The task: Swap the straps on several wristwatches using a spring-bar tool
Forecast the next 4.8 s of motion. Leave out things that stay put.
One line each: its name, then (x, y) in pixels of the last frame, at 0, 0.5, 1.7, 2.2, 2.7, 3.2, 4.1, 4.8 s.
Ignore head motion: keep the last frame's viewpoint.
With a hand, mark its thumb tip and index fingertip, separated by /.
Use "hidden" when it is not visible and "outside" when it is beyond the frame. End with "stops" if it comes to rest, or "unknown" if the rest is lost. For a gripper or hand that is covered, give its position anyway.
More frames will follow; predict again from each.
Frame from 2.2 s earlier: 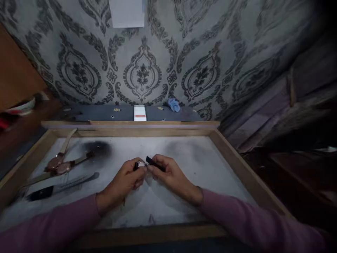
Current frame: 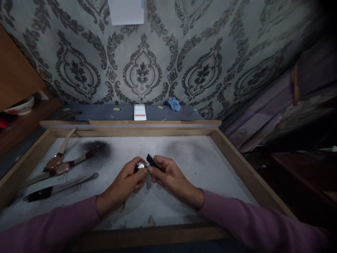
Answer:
flat black strip tool: (155, 163) (155, 161) (151, 164) (148, 165) stops
right hand: (146, 167)/(154, 173) (150, 163)/(153, 171) (152, 167)/(151, 175) (152, 169)/(151, 177) (149, 174)/(151, 176) (148, 171)/(152, 175) stops

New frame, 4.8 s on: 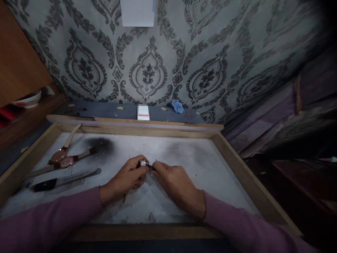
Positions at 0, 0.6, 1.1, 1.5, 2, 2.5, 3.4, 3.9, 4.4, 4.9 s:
flat black strip tool: (151, 165) (159, 166) (158, 164) (153, 163) (153, 165) (152, 165) (162, 163) (159, 165) (153, 164) (152, 164)

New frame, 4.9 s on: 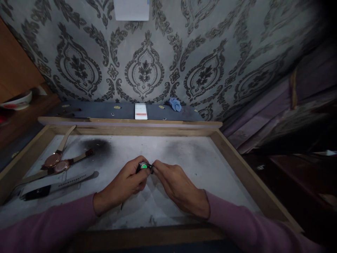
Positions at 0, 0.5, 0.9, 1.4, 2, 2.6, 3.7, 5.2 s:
flat black strip tool: (151, 166) (151, 165) (151, 165) (151, 166) (153, 167) (161, 163) (152, 165) (160, 164)

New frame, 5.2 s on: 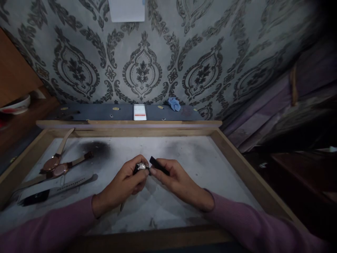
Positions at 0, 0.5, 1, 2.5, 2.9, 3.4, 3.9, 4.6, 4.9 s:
small round silver wristwatch: (142, 167) (141, 166) (141, 165) (149, 167) (155, 174) (194, 172) (212, 167) (210, 168) (205, 158)
flat black strip tool: (159, 166) (158, 167) (159, 165) (177, 163) (196, 181) (265, 202) (253, 189) (248, 180) (219, 163)
left hand: (151, 169)/(147, 171) (150, 170)/(146, 171) (152, 166)/(146, 171) (147, 170)/(146, 176) (142, 172)/(136, 179) (173, 157)/(161, 160) unknown
right hand: (149, 169)/(157, 178) (147, 172)/(154, 179) (148, 169)/(154, 177) (156, 165)/(160, 172) (164, 174)/(170, 179) (198, 178)/(196, 178) (213, 176)/(210, 173) (214, 170)/(214, 168) (200, 159)/(202, 158)

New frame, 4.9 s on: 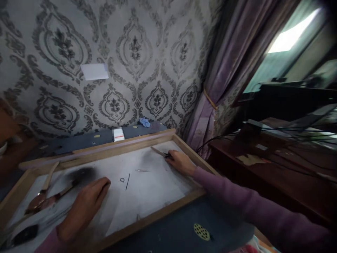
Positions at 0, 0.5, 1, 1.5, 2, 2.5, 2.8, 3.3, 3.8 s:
flat black strip tool: (170, 155) (156, 155) (151, 158) (144, 153) (141, 155) (142, 155) (142, 155) (147, 156) (147, 156)
black smartwatch with grey strap: (25, 235) (25, 235) (25, 235) (25, 235) (21, 233) (62, 219) (83, 211) (97, 193) (111, 179)
left hand: (109, 186)/(110, 191) (118, 190)/(126, 189) (135, 187)/(141, 181) (131, 188)/(132, 182) (28, 228)/(40, 204) unknown
right hand: (167, 159)/(168, 158) (156, 158)/(155, 158) (153, 160)/(150, 159) (141, 156)/(139, 154) (137, 169)/(139, 171) (138, 167)/(141, 171) (139, 166)/(141, 170) (132, 163)/(132, 166) (110, 178)/(111, 181)

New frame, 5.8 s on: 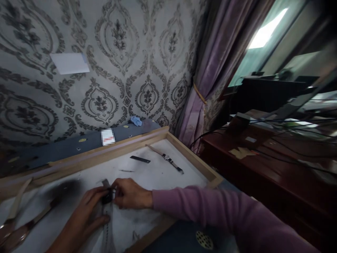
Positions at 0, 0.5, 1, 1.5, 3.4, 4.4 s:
black smartwatch with grey strap: (107, 197) (110, 192) (111, 191) (111, 190) stops
left hand: (104, 214)/(107, 194) (104, 213)/(112, 190) (109, 216)/(113, 191) (113, 214)/(114, 186) (107, 205)/(113, 183) (119, 214)/(114, 180)
right hand: (114, 203)/(109, 194) (132, 171)/(128, 171) stops

